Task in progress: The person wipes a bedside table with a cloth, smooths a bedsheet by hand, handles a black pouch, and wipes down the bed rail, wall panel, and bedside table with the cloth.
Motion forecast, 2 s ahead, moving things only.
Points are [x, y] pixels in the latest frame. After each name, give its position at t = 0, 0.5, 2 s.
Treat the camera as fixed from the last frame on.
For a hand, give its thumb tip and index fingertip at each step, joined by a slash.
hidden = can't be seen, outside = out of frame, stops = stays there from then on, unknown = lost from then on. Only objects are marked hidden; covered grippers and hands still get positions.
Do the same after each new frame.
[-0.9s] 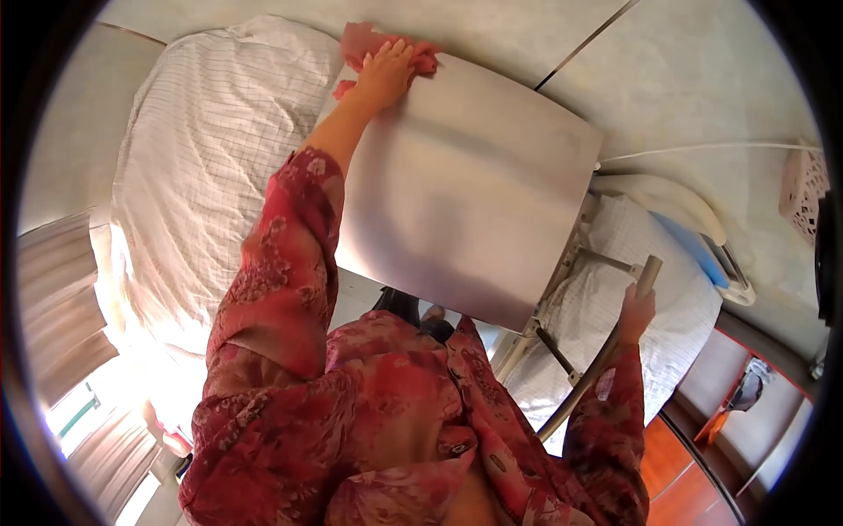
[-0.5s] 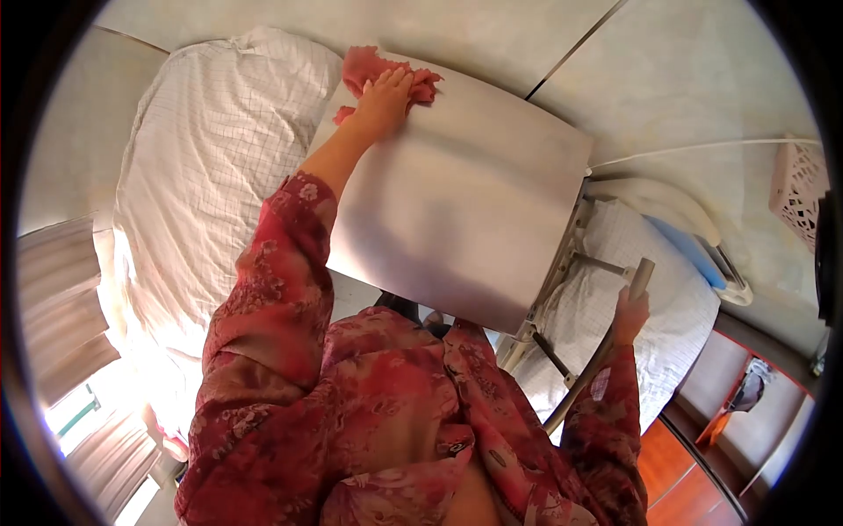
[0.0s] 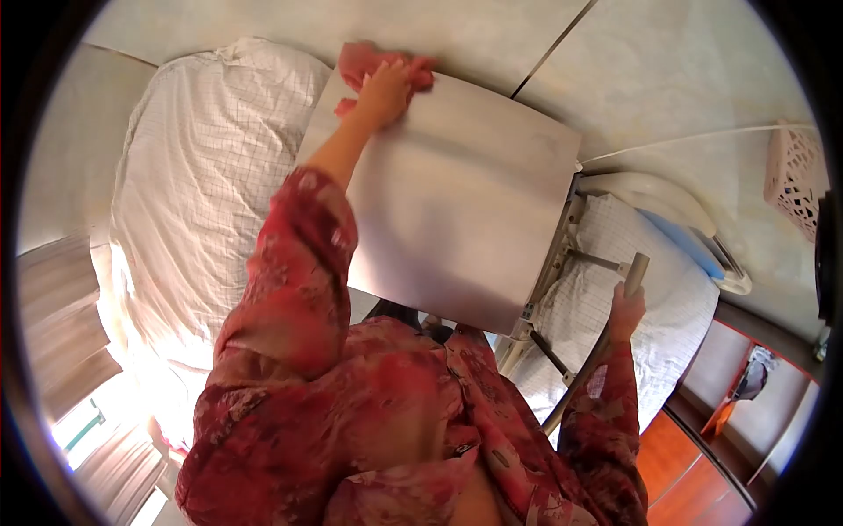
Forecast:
red cleaning cloth: [381, 71] [388, 61] [270, 233]
left hand: [408, 86]/[412, 69] [417, 59]/[406, 50] [273, 236]/[271, 223]

